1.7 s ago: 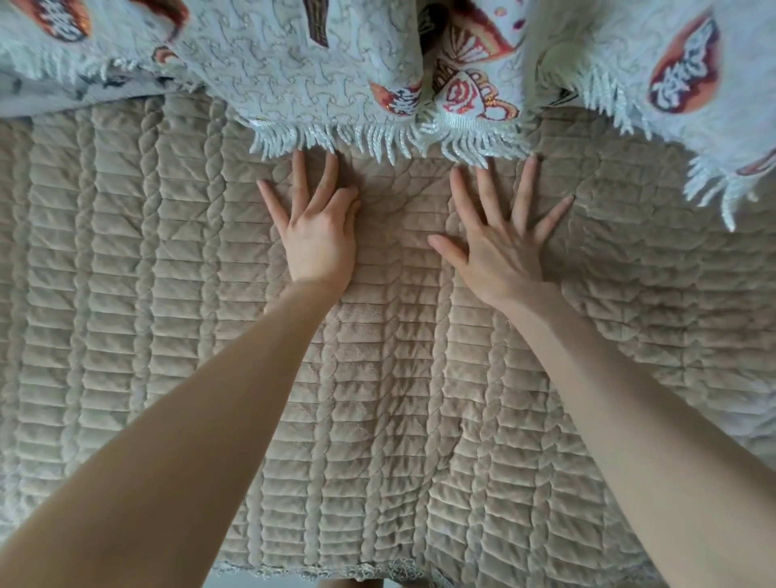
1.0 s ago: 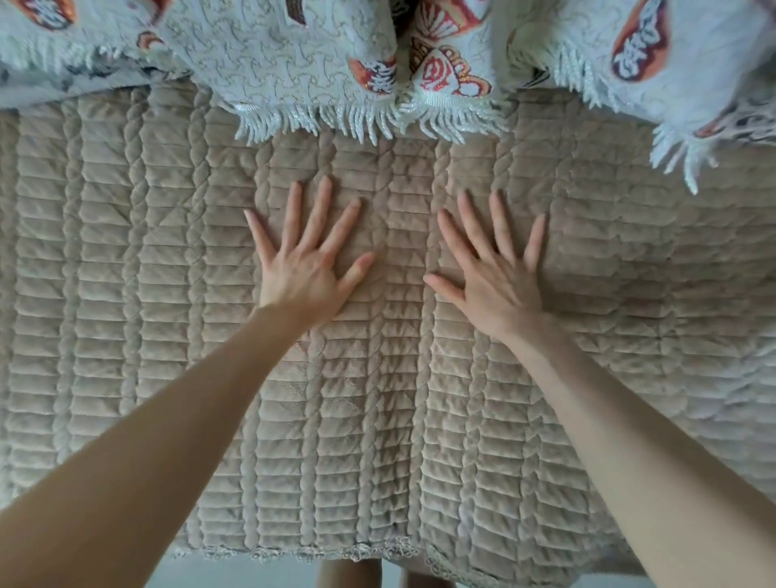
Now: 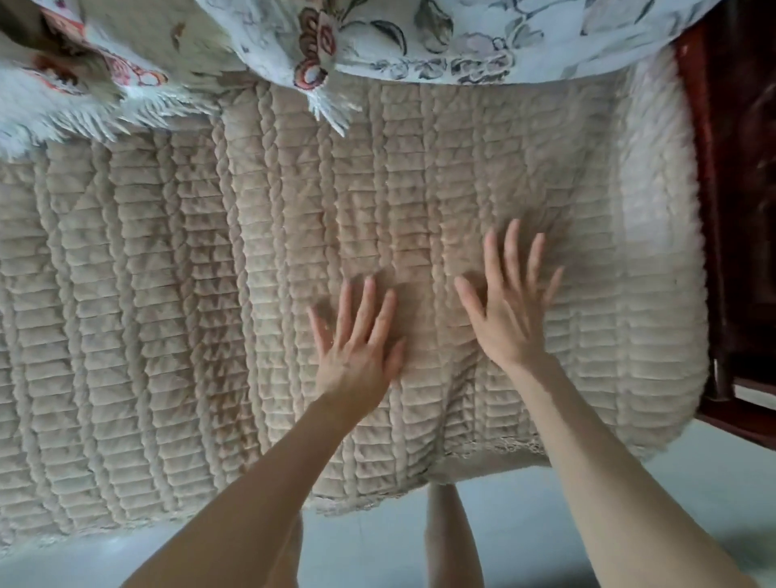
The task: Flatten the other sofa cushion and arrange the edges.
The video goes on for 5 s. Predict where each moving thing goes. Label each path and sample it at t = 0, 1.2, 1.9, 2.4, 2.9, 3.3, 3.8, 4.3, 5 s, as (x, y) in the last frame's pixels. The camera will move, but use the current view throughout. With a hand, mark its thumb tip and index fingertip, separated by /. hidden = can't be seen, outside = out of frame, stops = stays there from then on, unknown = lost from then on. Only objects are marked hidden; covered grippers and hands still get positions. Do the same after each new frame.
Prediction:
beige quilted seat cover: (242, 315) (266, 297) (395, 217) (338, 297) (352, 305) (357, 311) (353, 312) (351, 266) (351, 241)
left hand: (403, 340)/(388, 291) (576, 363)/(577, 312) (650, 280)/(674, 252) (659, 268)/(656, 254) (649, 264)/(643, 240) (655, 293)/(655, 275) (655, 293)/(644, 279) (644, 237)/(656, 201) (639, 164)/(648, 125)
right hand: (457, 274)/(488, 229) (611, 381)/(658, 343) (648, 310)/(677, 303) (631, 278)/(627, 291) (643, 318)/(652, 338) (649, 324)/(638, 334) (659, 321)/(643, 330) (609, 278)/(633, 278) (594, 224)/(641, 207)

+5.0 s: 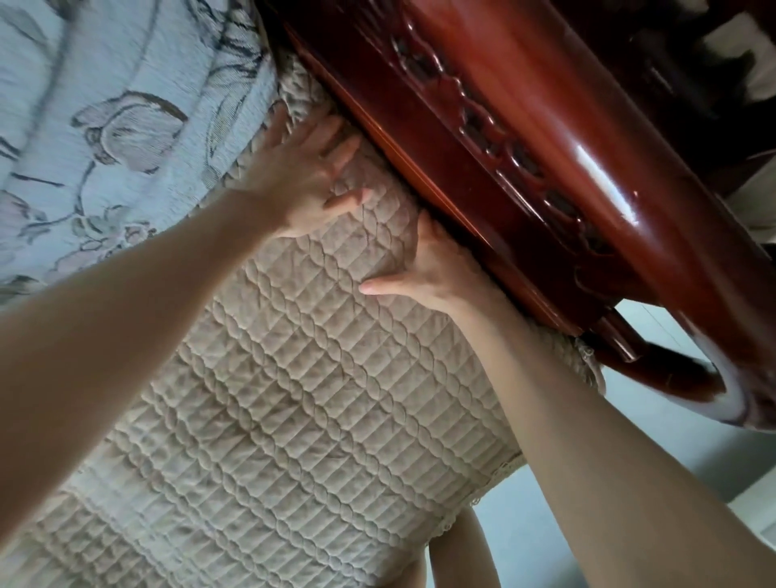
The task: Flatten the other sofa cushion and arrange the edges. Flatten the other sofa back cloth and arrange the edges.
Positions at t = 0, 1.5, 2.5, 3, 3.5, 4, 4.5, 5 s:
beige quilted seat cover: (194, 424) (157, 418) (239, 472) stops
left hand: (365, 189)/(356, 128) (358, 293)/(344, 235) outside unknown
right hand: (360, 289)/(424, 202) (397, 344)/(439, 259) outside unknown

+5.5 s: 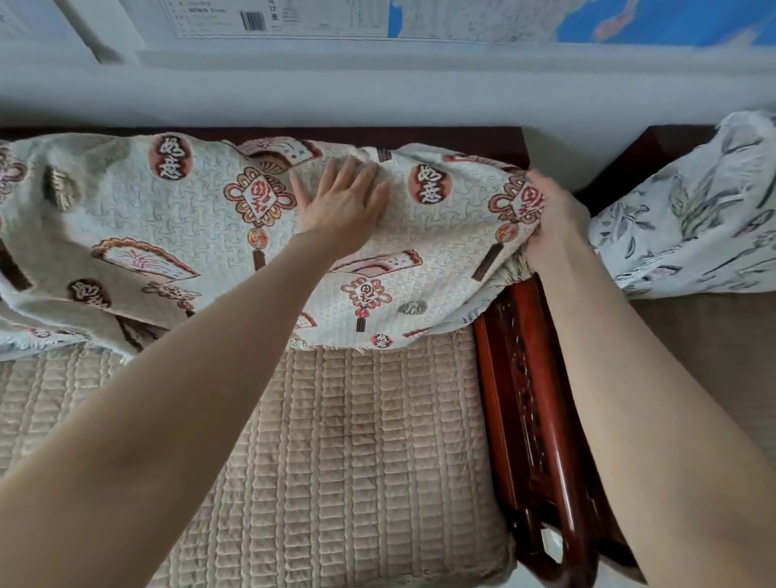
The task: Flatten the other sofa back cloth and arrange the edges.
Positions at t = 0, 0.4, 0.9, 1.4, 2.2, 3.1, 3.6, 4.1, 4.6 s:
fringed white cloth with red fan pattern: (206, 236) (211, 247) (221, 254) (243, 249) (243, 252) (243, 252) (243, 252) (223, 252) (172, 256)
left hand: (386, 180)/(372, 155) (401, 193)/(383, 175) (432, 201)/(419, 167) (437, 207)/(424, 167) (355, 237)/(346, 197) outside outside outside outside
right hand: (509, 176)/(512, 187) (499, 164)/(500, 191) (519, 176)/(521, 194) (553, 193)/(562, 205) (478, 214)/(493, 202) outside outside outside outside

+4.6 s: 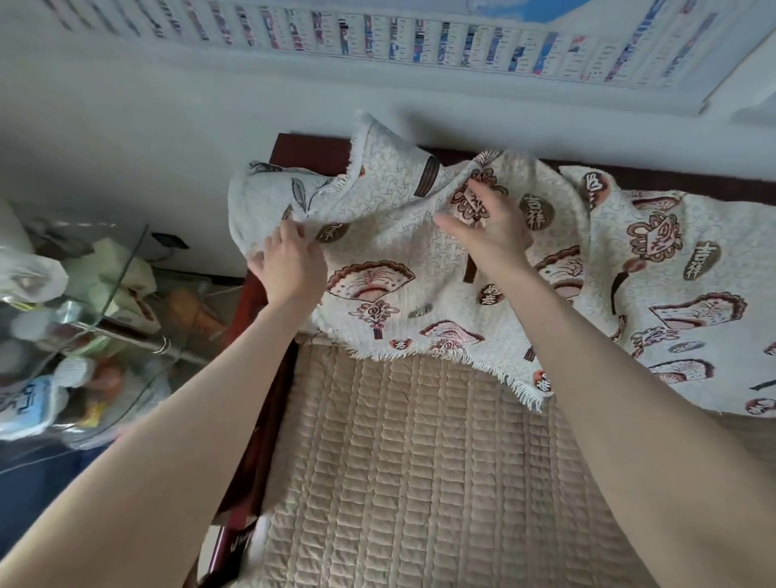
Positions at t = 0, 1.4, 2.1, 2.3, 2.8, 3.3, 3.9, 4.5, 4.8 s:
fringed white cloth with red fan pattern: (546, 279) (512, 281) (518, 290) (519, 290) (529, 300) (513, 287) (519, 282) (516, 278) (516, 272)
left hand: (308, 239)/(298, 233) (212, 175)/(206, 193) (221, 169)/(215, 175) (246, 170)/(233, 201) (229, 152)/(234, 169) (249, 189)/(221, 210) (287, 307)/(269, 308) (264, 318)/(242, 319) (310, 346)/(285, 340)
right hand: (434, 209)/(465, 177) (331, 201)/(374, 175) (314, 205)/(352, 182) (337, 212)/(388, 165) (339, 214)/(378, 193) (345, 206)/(390, 164) (318, 302)/(354, 238) (330, 338)/(361, 289) (343, 350)/(367, 313)

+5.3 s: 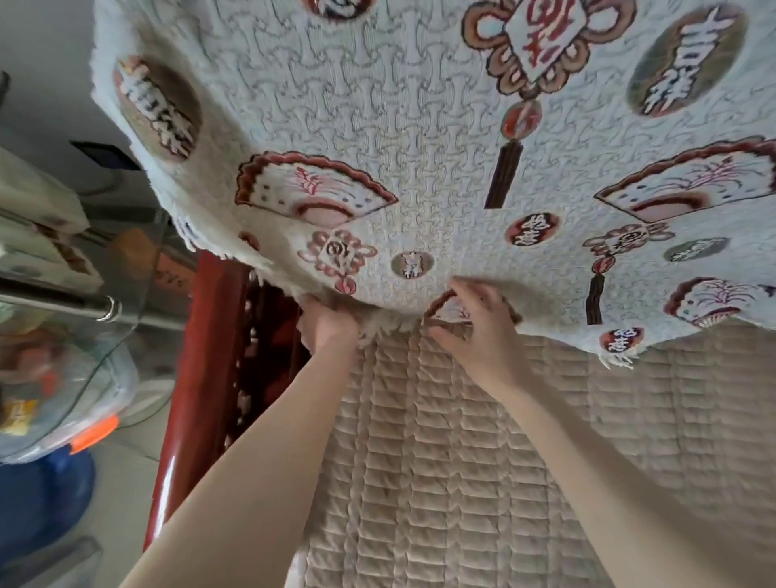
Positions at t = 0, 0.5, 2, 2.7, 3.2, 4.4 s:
fringed white cloth with red fan pattern: (594, 164) (572, 168) (499, 203) (496, 211) (492, 213) (530, 224)
left hand: (335, 307)/(318, 304) (361, 363)/(365, 334) (381, 289)/(376, 267) (372, 287)/(363, 266) (370, 286)/(362, 265) (446, 293)/(439, 264)
right hand: (430, 320)/(451, 269) (418, 332)/(431, 283) (418, 292)/(434, 259) (394, 302)/(409, 260) (380, 299)/(394, 254) (487, 290)/(507, 263)

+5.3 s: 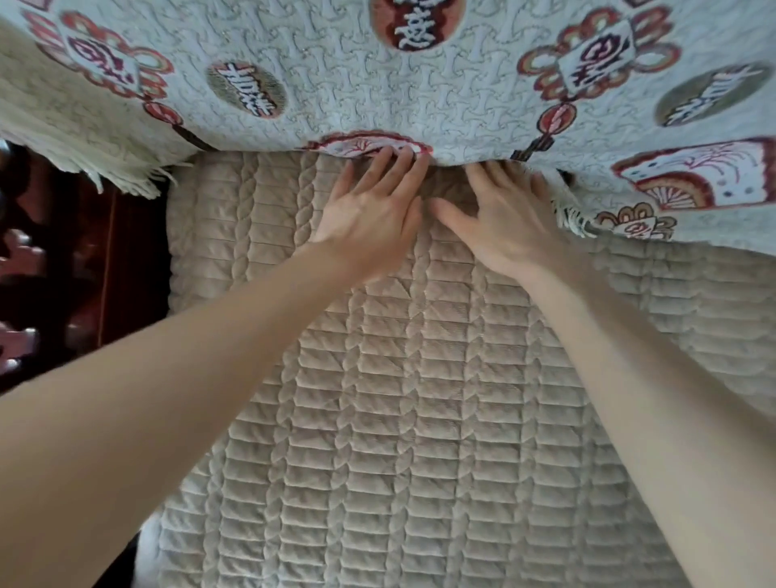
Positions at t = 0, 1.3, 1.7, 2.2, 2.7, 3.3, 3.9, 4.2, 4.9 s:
fringed white cloth with red fan pattern: (509, 79) (590, 77) (624, 84) (655, 86) (664, 93) (695, 83) (707, 74) (691, 76) (695, 87)
left hand: (417, 191)/(419, 146) (487, 205)/(491, 155) (519, 183)/(510, 143) (592, 198)/(594, 152) (631, 203)/(636, 154) (663, 212)/(658, 162) (656, 215)/(651, 162) (663, 174)/(641, 127) (634, 210)/(640, 161)
right hand: (436, 195)/(468, 146) (515, 205)/(558, 149) (551, 207)/(599, 147) (597, 238)/(635, 180) (660, 226)/(694, 174) (687, 221)/(721, 157) (709, 207)/(734, 150) (681, 212)/(709, 154) (647, 196)/(670, 147)

